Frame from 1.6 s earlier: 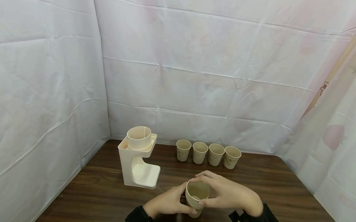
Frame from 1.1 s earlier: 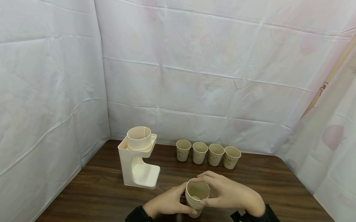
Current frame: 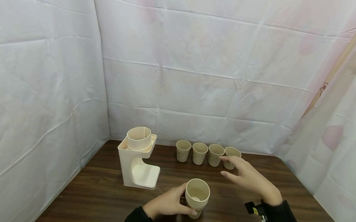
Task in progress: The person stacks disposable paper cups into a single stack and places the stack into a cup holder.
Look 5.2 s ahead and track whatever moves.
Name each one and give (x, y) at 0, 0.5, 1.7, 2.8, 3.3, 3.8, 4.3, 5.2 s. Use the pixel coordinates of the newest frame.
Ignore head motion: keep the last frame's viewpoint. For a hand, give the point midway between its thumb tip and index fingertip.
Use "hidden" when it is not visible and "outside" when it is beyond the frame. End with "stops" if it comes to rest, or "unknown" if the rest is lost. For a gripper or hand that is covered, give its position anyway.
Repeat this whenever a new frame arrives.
right hand: (220, 167) (230, 160) (232, 153) (229, 151) (230, 151) (232, 154) (234, 154) (231, 152)

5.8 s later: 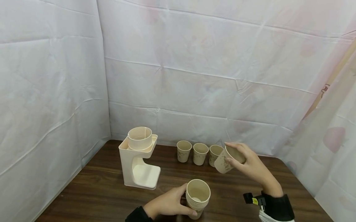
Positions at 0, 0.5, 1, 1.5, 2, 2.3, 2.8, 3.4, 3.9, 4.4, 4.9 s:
beige printed paper cup: (229, 159) (222, 164) (207, 177) (201, 187) (199, 189) stops
right hand: (227, 153) (220, 160) (202, 174) (194, 187) (191, 193) (190, 194) (190, 196) (190, 195) (192, 194) (193, 193) (202, 179)

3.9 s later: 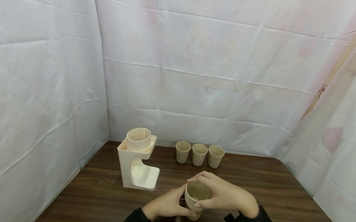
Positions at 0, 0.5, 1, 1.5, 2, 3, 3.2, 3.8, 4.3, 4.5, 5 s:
right hand: (192, 195) (192, 194) (201, 180) (208, 172) (212, 164) (219, 154) (219, 153) (216, 149) (213, 149) stops

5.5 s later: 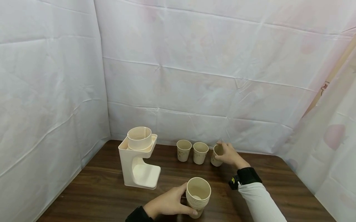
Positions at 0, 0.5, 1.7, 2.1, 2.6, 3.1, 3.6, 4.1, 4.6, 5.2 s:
beige printed paper cup: (217, 155) (219, 154) (212, 164) (210, 171) (204, 180) (201, 184) (200, 187) stops
right hand: (216, 150) (218, 150) (212, 159) (208, 168) (198, 180) (193, 189) (191, 195) stops

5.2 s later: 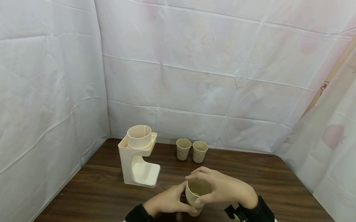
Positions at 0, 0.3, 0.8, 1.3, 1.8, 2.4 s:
right hand: (190, 193) (193, 188) (198, 177) (200, 167) (199, 156) (198, 145)

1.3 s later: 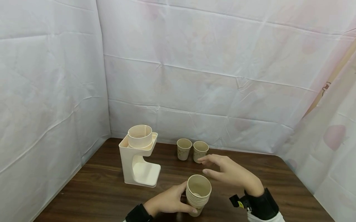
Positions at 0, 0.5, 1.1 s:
right hand: (201, 168) (200, 157) (199, 145)

